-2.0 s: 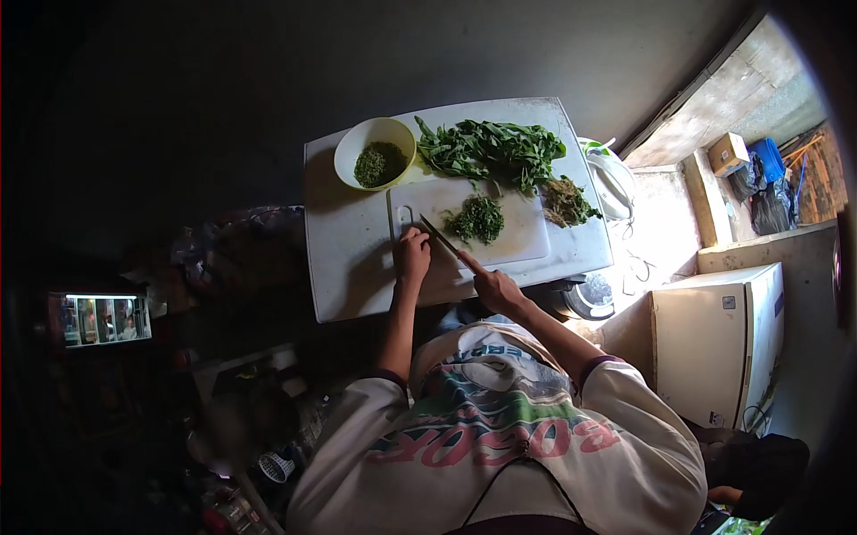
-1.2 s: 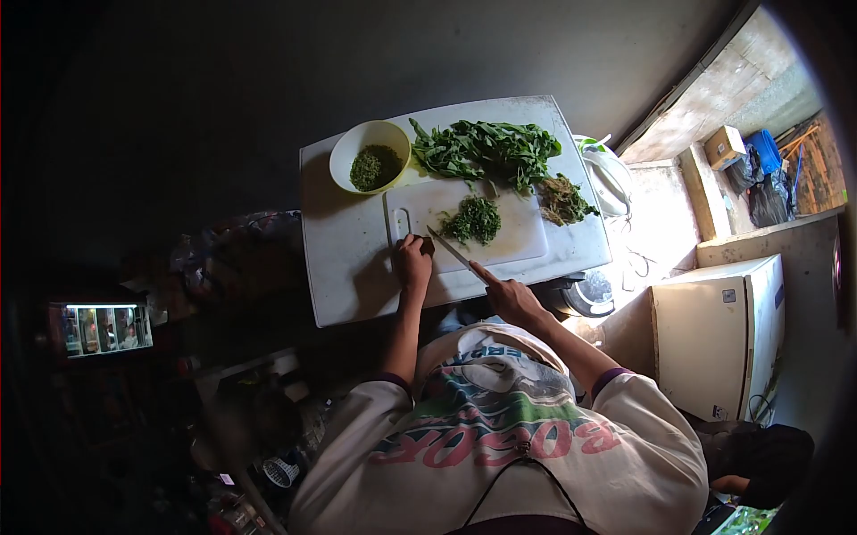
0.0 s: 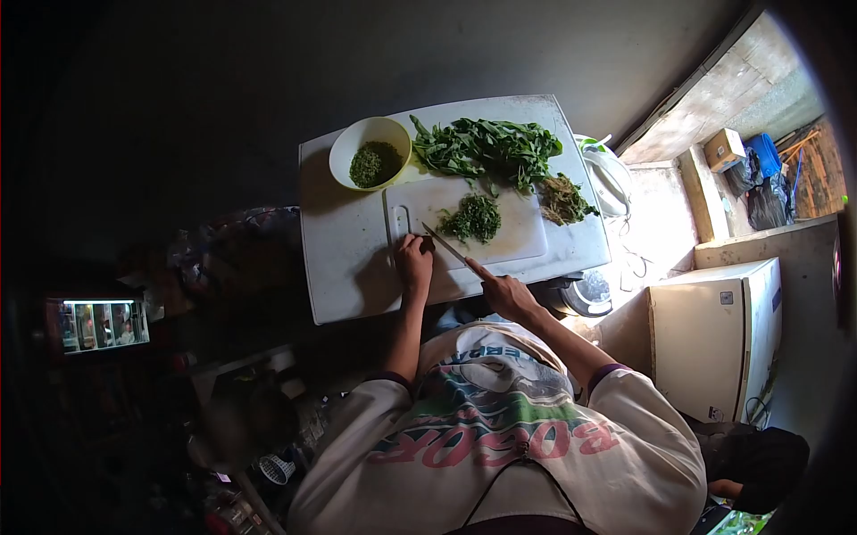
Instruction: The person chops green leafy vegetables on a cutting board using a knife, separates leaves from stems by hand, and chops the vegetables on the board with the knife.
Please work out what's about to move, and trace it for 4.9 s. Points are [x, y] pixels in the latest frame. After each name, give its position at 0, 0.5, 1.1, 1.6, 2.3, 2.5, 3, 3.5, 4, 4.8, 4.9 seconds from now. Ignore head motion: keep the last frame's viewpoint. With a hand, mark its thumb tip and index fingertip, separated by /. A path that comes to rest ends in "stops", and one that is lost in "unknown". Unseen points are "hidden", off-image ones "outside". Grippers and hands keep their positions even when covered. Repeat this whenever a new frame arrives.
kitchen knife: [455, 253] [446, 247] [458, 247] [433, 240] [474, 226] [481, 222] [509, 230] [517, 202] [486, 212] [495, 221] [495, 221]
short bunch of green stem ends: [428, 242] [426, 241] [421, 235] [417, 227] hidden hidden hidden hidden hidden hidden hidden
left hand: [425, 249]/[421, 239] [428, 247]/[422, 240] [420, 237]/[417, 231] [420, 228]/[412, 220] [441, 218]/[437, 205] [445, 220]/[445, 211] [459, 214]/[454, 209] [470, 208]/[465, 204] [472, 210]/[467, 207] [478, 193]/[474, 191] [479, 189]/[475, 186]
right hand: [488, 289]/[472, 256] [482, 281]/[464, 250] [491, 287]/[477, 254] [462, 281]/[450, 247] [495, 272]/[492, 235] [501, 269]/[499, 233] [527, 259]/[535, 235] [536, 239]/[542, 226] [516, 235]/[513, 220] [506, 188]/[503, 180] [506, 184]/[504, 179]

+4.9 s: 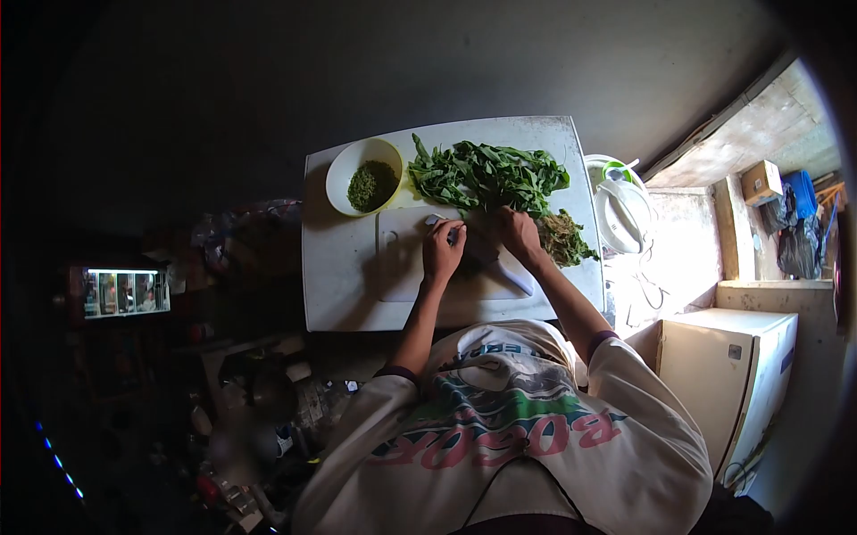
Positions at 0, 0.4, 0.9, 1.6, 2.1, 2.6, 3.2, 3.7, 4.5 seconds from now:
small bundle of thin green stalks: [462, 215] [469, 216] [469, 195] [445, 188] [452, 186] [468, 191] [452, 230] [422, 244] [426, 263]
left hand: [463, 228]/[460, 223] [464, 220]/[463, 216] [468, 197]/[463, 191] [444, 183]/[440, 177] [451, 183]/[451, 179] [464, 192]/[469, 192] [443, 218]/[447, 218] [415, 248]/[417, 250] [429, 266]/[432, 264]
right hand: [498, 220]/[498, 214] [478, 218]/[479, 212] [472, 203]/[480, 203] [481, 190]/[486, 191] [488, 176]/[492, 177] [473, 197]/[477, 196] [471, 239]/[465, 231] [441, 243]/[436, 239] [439, 264]/[435, 259]

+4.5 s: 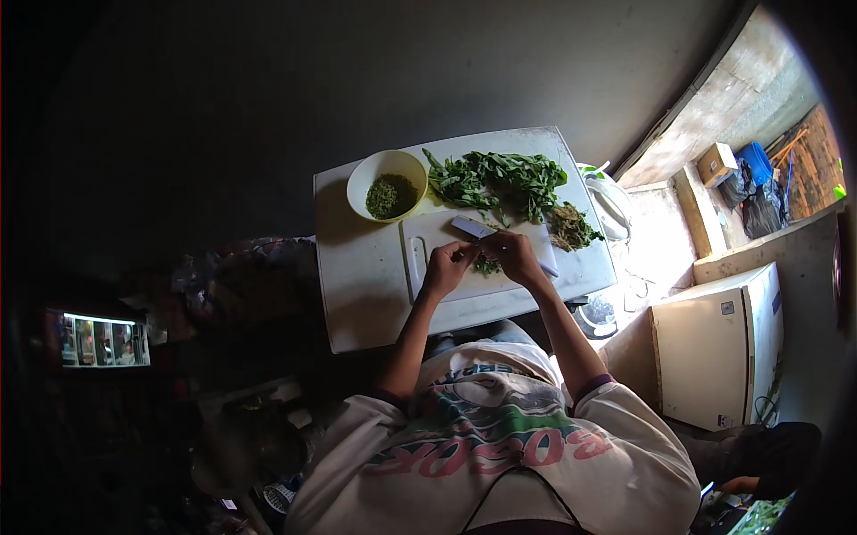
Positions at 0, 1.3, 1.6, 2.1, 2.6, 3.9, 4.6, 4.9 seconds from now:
kitchen knife: [479, 231] [479, 249] [459, 268] [476, 266] [474, 273] [472, 259] [481, 266] [470, 259]
small bundle of thin green stalks: [473, 249] [427, 246] [421, 263] [453, 258] stops
left hand: [476, 252]/[476, 252] [444, 253]/[440, 254] [435, 261]/[432, 263] [452, 258]/[453, 253] [449, 264]/[450, 254] stops
right hand: [488, 246]/[482, 243] [503, 269]/[500, 260] [479, 295]/[477, 283] [494, 300]/[491, 278] [499, 316]/[490, 285] [498, 299]/[487, 267] [511, 305]/[496, 273] [497, 295]/[486, 264]

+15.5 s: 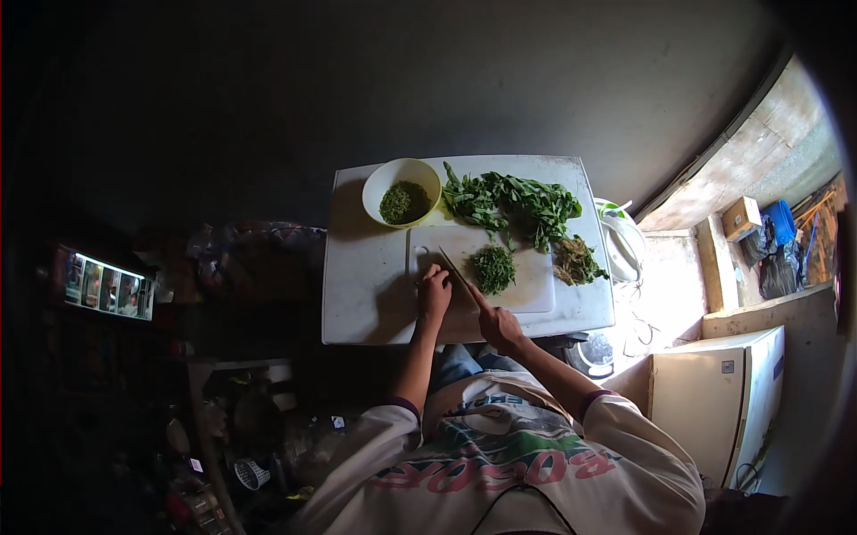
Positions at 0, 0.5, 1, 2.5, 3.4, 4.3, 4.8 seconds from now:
kitchen knife: [461, 277] [475, 288] [473, 290] [481, 291] [474, 282] [480, 292] [471, 282]
right hand: [485, 316]/[477, 286] [501, 328]/[489, 294] [502, 328]/[486, 295] [504, 331]/[492, 296] [495, 319]/[486, 288] [505, 335]/[491, 298] [493, 318]/[483, 285]

